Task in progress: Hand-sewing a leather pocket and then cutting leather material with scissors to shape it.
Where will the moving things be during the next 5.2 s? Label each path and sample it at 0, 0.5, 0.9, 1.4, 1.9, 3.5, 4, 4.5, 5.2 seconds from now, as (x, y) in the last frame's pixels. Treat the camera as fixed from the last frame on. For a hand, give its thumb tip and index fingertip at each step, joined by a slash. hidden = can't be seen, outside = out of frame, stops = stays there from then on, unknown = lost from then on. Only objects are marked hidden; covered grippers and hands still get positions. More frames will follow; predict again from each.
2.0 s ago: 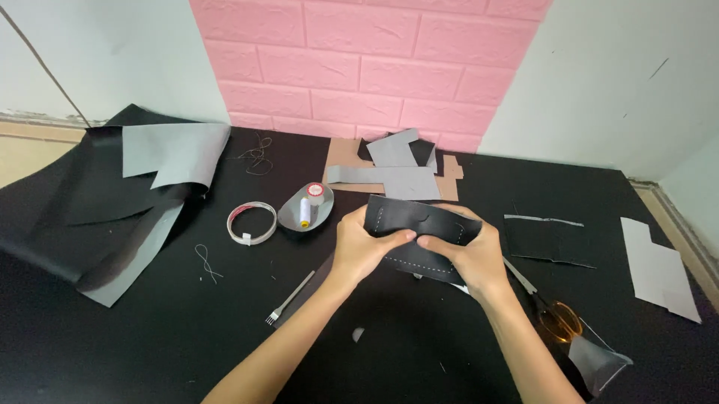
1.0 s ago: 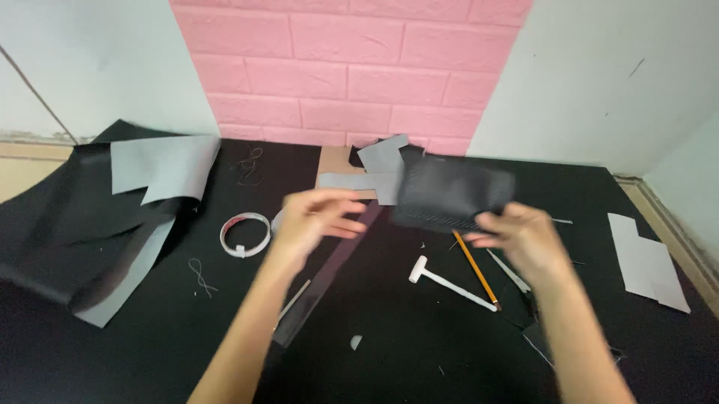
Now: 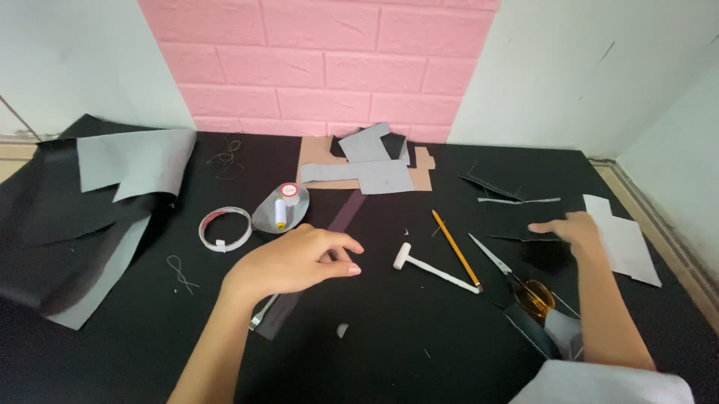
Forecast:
black leather wallet panel with gray edge: (520, 219) (495, 171) (414, 194) (430, 210) (516, 198) (530, 228) stops
long notched black leather strip: hidden hidden hidden hidden hidden (387, 147) (386, 139) (394, 147) (402, 252)
left hand: (354, 272)/(361, 255) (391, 277)/(393, 261) (393, 228)/(391, 217) (399, 233)/(392, 221) (357, 250)/(360, 232) unknown
right hand: (532, 227)/(571, 216) (524, 192)/(530, 181) (423, 241)/(416, 221) (432, 246)/(429, 213) (520, 231)/(526, 242) (403, 152)/(412, 143) (403, 138)/(412, 138) (446, 132)/(452, 129) (476, 244)/(476, 240)

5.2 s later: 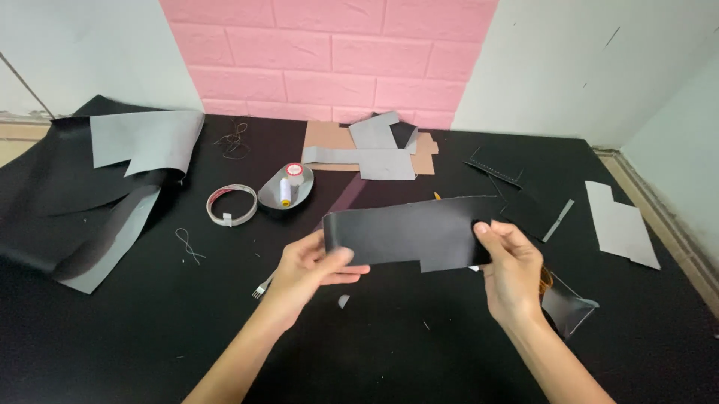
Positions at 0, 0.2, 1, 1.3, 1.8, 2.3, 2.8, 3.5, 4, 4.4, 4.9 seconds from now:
long notched black leather strip: (409, 233) (385, 243) (224, 229) (201, 230) (188, 255) stops
rectangular black leather piece with gray back: hidden hidden (610, 355) (609, 351) (633, 252) (416, 260) (385, 246) (376, 207) (385, 224) (386, 219) (378, 214)
left hand: (353, 252)/(358, 237) (334, 243)/(337, 239) (182, 244)/(149, 215) (152, 246)/(118, 226) (166, 240)/(138, 213) (366, 276)/(368, 248) (366, 242)/(369, 233) (336, 218)/(344, 213) (332, 219)/(344, 218) (350, 219)/(356, 211) (330, 207)/(336, 221)
right hand: (481, 228)/(481, 224) (441, 263)/(443, 247) (616, 324)/(649, 305) (614, 350)/(654, 340) (665, 280)/(682, 277) (452, 272)/(464, 275) (426, 253)/(420, 249) (424, 215)/(419, 207) (420, 218)/(419, 210) (419, 220)/(417, 211) (424, 220)/(422, 222)

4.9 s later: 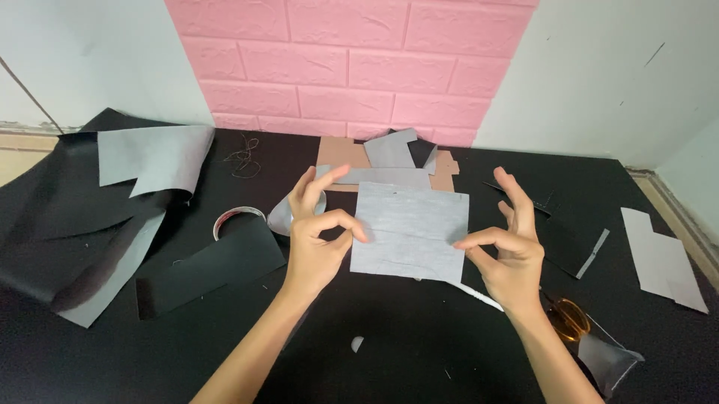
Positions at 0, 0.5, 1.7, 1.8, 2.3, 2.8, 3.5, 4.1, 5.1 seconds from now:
rectangular black leather piece with gray back: (410, 233) (413, 239) (386, 205) (385, 204) (383, 206) (376, 218) (423, 202) (431, 193) (393, 185)
small white mallet: (466, 290) (466, 290) (466, 290) (456, 283) (457, 259) (464, 267) stops
orange-handled scissors: (550, 303) (550, 303) (550, 303) (550, 303) (550, 303) (544, 298) (571, 285) (713, 142) (601, 190)
left hand: (358, 223)/(364, 239) (360, 224)/(366, 235) (387, 242)/(387, 237) (387, 244)/(387, 230) (382, 245)/(378, 231) (373, 233)/(362, 226) (406, 217)/(404, 193) (407, 203)/(403, 190) (386, 196)/(378, 194)
right hand: (459, 241)/(458, 245) (453, 244)/(458, 240) (455, 276)/(458, 262) (460, 300)/(462, 282) (454, 263)/(461, 256) (562, 315)/(566, 307) (579, 304)/(594, 290) (559, 170)/(542, 146) (466, 207)/(475, 197)

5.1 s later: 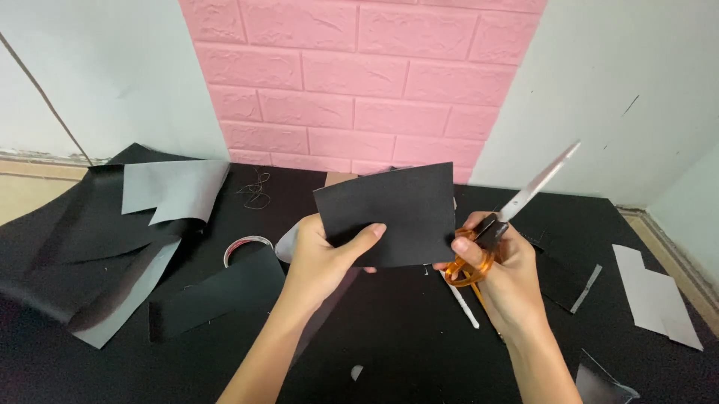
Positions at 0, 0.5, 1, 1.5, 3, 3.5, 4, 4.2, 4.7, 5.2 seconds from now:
rectangular black leather piece with gray back: (391, 218) (396, 223) (424, 206) (416, 222) (417, 229) (413, 215) (412, 237) (411, 245) (401, 210) (385, 203)
orange-handled scissors: hidden hidden (510, 220) (514, 215) (493, 220) (491, 219) (490, 213) (493, 213) (457, 212) (458, 216)
left hand: (383, 228)/(377, 226) (390, 240)/(377, 241) (297, 189)/(374, 190) (344, 198)/(377, 212) (374, 232)/(372, 226) (372, 211)/(372, 223) (381, 241)/(367, 252) (384, 262)/(383, 247) (413, 237)/(397, 233) (407, 236)/(393, 226)
right hand: (456, 239)/(465, 230) (441, 250)/(463, 229) (462, 228)/(489, 214) (465, 228)/(492, 212) (458, 235)/(483, 220) (455, 230)/(477, 218) (457, 233)/(482, 214) (463, 230)/(482, 208) (461, 236)/(442, 225) (456, 241)/(442, 229)

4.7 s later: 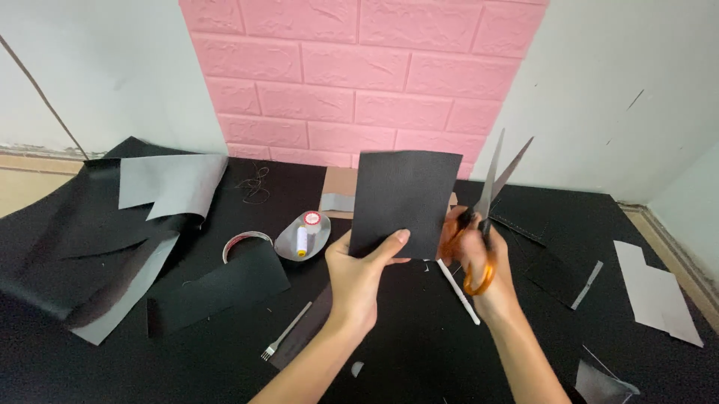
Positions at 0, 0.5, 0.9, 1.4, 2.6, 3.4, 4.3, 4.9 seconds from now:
rectangular black leather piece with gray back: (402, 205) (386, 197) (366, 188) (373, 190) (381, 179) (391, 180) (398, 181) (410, 187)
orange-handled scissors: (482, 211) (485, 217) (417, 243) (443, 250) (449, 292) (456, 291) (456, 293) (462, 290)
left hand: (414, 232)/(397, 228) (408, 231)/(394, 221) (379, 226)/(368, 219) (384, 225)/(328, 152) (411, 233)/(397, 191) (422, 239)/(410, 193) (430, 237)/(418, 192) (437, 245)/(429, 196)
right hand: (463, 232)/(443, 220) (457, 236)/(443, 224) (404, 280)/(387, 269) (434, 280)/(414, 272) (432, 340)/(413, 320) (433, 332)/(422, 324) (425, 331)/(428, 327) (433, 323)/(435, 323)

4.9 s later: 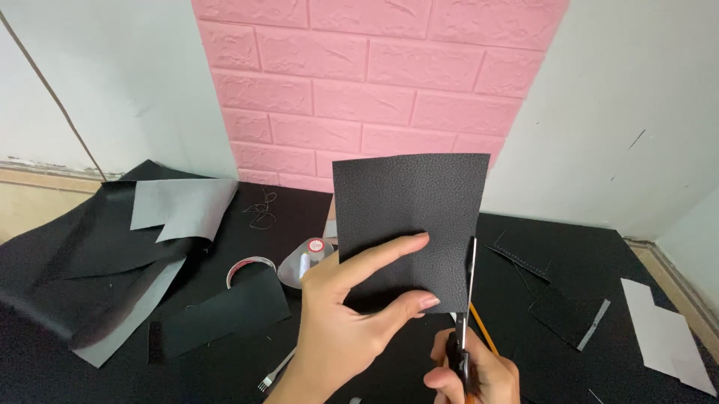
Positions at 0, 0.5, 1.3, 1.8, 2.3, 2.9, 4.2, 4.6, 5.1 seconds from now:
rectangular black leather piece with gray back: (408, 233) (422, 243) (425, 247) (412, 267) (412, 268) (428, 277) (450, 292) (399, 235) (401, 239)
orange-handled scissors: (461, 332) (471, 331) (471, 327) (470, 337) (469, 335) (483, 307) (505, 292) (517, 280) (481, 280)
left hand: (433, 291)/(425, 244) (441, 300)/(438, 247) (440, 287)/(442, 265) (425, 289)/(432, 247) (428, 291)/(433, 247) (440, 301)/(446, 256) (462, 318)/(467, 273) (415, 255)/(420, 225) (409, 252)/(413, 219)
right hand: (430, 366)/(434, 364) (440, 357)/(441, 352) (445, 330)/(443, 303) (437, 338)/(448, 287) (441, 342)/(447, 296) (460, 348)/(451, 307) (478, 316)/(469, 286) (493, 280)/(467, 277) (446, 301)/(446, 287)

